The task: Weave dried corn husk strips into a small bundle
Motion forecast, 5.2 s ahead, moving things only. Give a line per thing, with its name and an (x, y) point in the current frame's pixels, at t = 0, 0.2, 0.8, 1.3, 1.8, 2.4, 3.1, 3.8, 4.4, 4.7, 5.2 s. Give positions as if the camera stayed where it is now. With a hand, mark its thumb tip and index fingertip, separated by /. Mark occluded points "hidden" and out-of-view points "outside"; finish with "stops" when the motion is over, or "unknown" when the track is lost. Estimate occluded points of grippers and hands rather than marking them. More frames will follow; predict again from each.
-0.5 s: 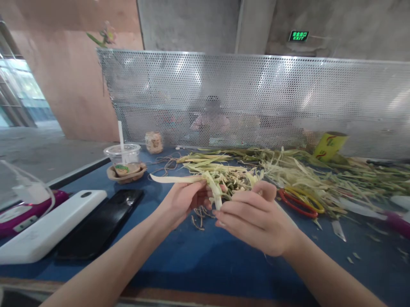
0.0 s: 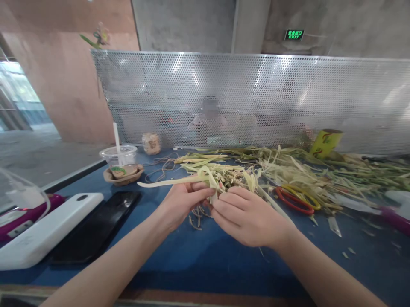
woven corn husk strip bundle: (206, 177) (204, 174) (207, 174) (215, 190) (216, 190) (219, 186) (224, 178) (219, 190) (214, 186) (209, 180) (212, 183)
left hand: (217, 190)/(215, 192) (212, 183)/(213, 181) (205, 179)/(211, 166) (218, 191)/(207, 164) (217, 186)/(202, 162) (218, 181)/(195, 154) (209, 173)/(193, 149) (225, 186)/(211, 166) (216, 179)/(206, 161) (219, 185)/(195, 152) (218, 187)/(198, 155)
right hand: (216, 213)/(217, 217) (214, 228)/(214, 227) (224, 261)/(216, 235) (228, 191)/(215, 182) (233, 189)/(235, 195) (218, 197)/(215, 187) (228, 182)/(225, 181) (232, 188)/(222, 177) (222, 199)/(229, 197) (215, 203)/(228, 218) (222, 202)/(228, 209)

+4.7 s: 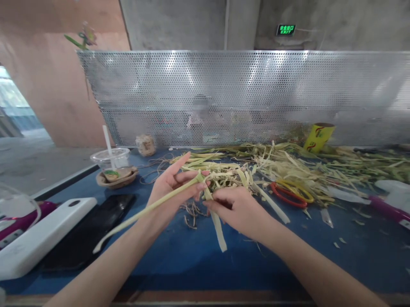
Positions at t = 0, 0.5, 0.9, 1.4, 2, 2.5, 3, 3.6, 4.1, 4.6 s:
woven corn husk strip bundle: (201, 179) (204, 182) (205, 186) (208, 182) (212, 178) (212, 181) (218, 178) (221, 177) (219, 186) (217, 193)
left hand: (209, 184)/(187, 152) (209, 185)/(190, 155) (211, 189)/(195, 156) (207, 182)/(190, 154) (204, 179)/(170, 147) (209, 185)/(176, 151) (214, 193)/(177, 152) (217, 198)/(178, 158) (216, 195)/(183, 152) (219, 193)/(186, 156)
right hand: (207, 202)/(221, 216) (215, 201)/(221, 207) (218, 190)/(216, 192) (224, 186)/(217, 188) (211, 186)/(213, 186) (215, 180)/(218, 181) (218, 180)/(224, 181) (220, 179)/(225, 178) (222, 174)/(205, 169) (221, 178)/(215, 197)

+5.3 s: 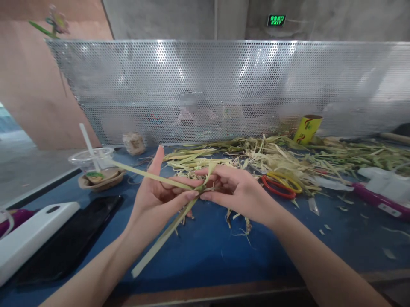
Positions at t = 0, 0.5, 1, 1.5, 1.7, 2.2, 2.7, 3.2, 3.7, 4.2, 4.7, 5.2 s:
woven corn husk strip bundle: (201, 188) (197, 188) (204, 189) (204, 189) (204, 187) (198, 189) (198, 194) (198, 181) (202, 186) (201, 186) (201, 185) (204, 191)
left hand: (198, 189)/(158, 147) (192, 186)/(138, 143) (194, 196)/(152, 144) (202, 198)/(146, 145) (202, 204)/(150, 149) (201, 195)/(164, 149) (204, 197)/(167, 148) (190, 185)/(157, 146) (194, 187)/(144, 142) (188, 185)/(162, 146) (200, 187)/(167, 149) (206, 193)/(183, 153)
right hand: (202, 196)/(197, 187) (201, 194)/(201, 190) (201, 202)/(203, 188) (204, 193)/(207, 192) (205, 187)/(208, 189) (203, 191)/(207, 177) (208, 195)/(203, 172) (213, 187)/(206, 168) (200, 195)/(217, 199) (204, 187)/(201, 194) (205, 180)/(199, 189) (209, 173)/(205, 182)

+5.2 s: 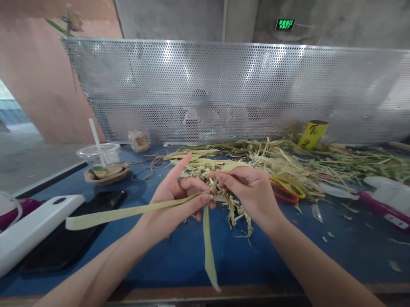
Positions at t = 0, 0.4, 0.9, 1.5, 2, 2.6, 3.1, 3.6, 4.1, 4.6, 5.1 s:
woven corn husk strip bundle: (209, 190) (196, 179) (194, 179) (202, 185) (204, 180) (199, 176) (194, 181) (189, 178) (196, 184) (201, 184) (199, 191)
left hand: (211, 192)/(188, 152) (199, 184)/(167, 145) (195, 181)/(164, 147) (203, 185)/(181, 152) (200, 184)/(179, 148) (198, 184)/(163, 147) (195, 183)/(183, 160) (188, 182)/(185, 171) (194, 185)/(186, 163) (195, 184)/(180, 155) (195, 186)/(188, 162)
right hand: (215, 173)/(210, 182) (201, 196)/(209, 203) (205, 203)/(217, 215) (219, 163)/(222, 191) (210, 175)/(209, 188) (209, 180)/(213, 173) (210, 189)/(198, 174) (200, 200)/(188, 197) (199, 197)/(195, 201) (208, 179)/(207, 182) (205, 198)/(194, 201)

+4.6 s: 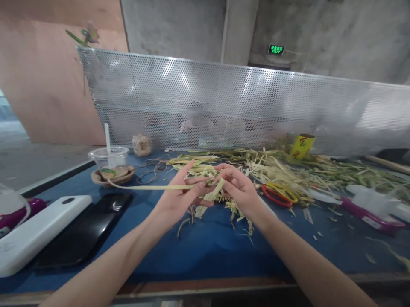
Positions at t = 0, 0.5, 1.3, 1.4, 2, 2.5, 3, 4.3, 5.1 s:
woven corn husk strip bundle: (212, 185) (210, 191) (209, 181) (210, 182) (207, 182) (209, 186) (212, 191) (199, 208) (199, 204)
left hand: (208, 184)/(191, 159) (207, 186)/(198, 166) (213, 189)/(194, 161) (213, 190)/(195, 160) (204, 184)/(191, 161) (209, 190)/(190, 163) (214, 195)/(187, 163) unknown
right hand: (220, 180)/(217, 183) (216, 197)/(206, 200) (216, 183)/(213, 180) (216, 181)/(214, 180) (218, 200)/(212, 194) (216, 193)/(211, 194) (216, 189)/(219, 192) (199, 208)/(201, 214) (195, 204)/(200, 205)

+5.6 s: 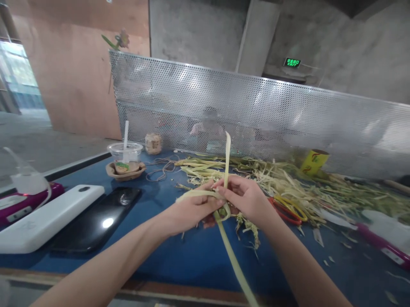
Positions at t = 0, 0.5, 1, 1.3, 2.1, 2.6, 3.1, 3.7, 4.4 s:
woven corn husk strip bundle: (221, 200) (221, 206) (217, 211) (215, 214) (213, 211) (211, 208) (210, 203) (207, 201) (207, 199)
left hand: (229, 201)/(231, 198) (229, 201)/(231, 206) (228, 206)/(232, 196) (228, 217)/(226, 190) unknown
right hand: (216, 189)/(216, 191) (237, 189)/(212, 190) (231, 211)/(224, 214) (224, 217)/(224, 225) (227, 219)/(221, 229) (221, 212)/(227, 223) (216, 211)/(224, 219) (221, 207)/(224, 220) (217, 208)/(222, 219)

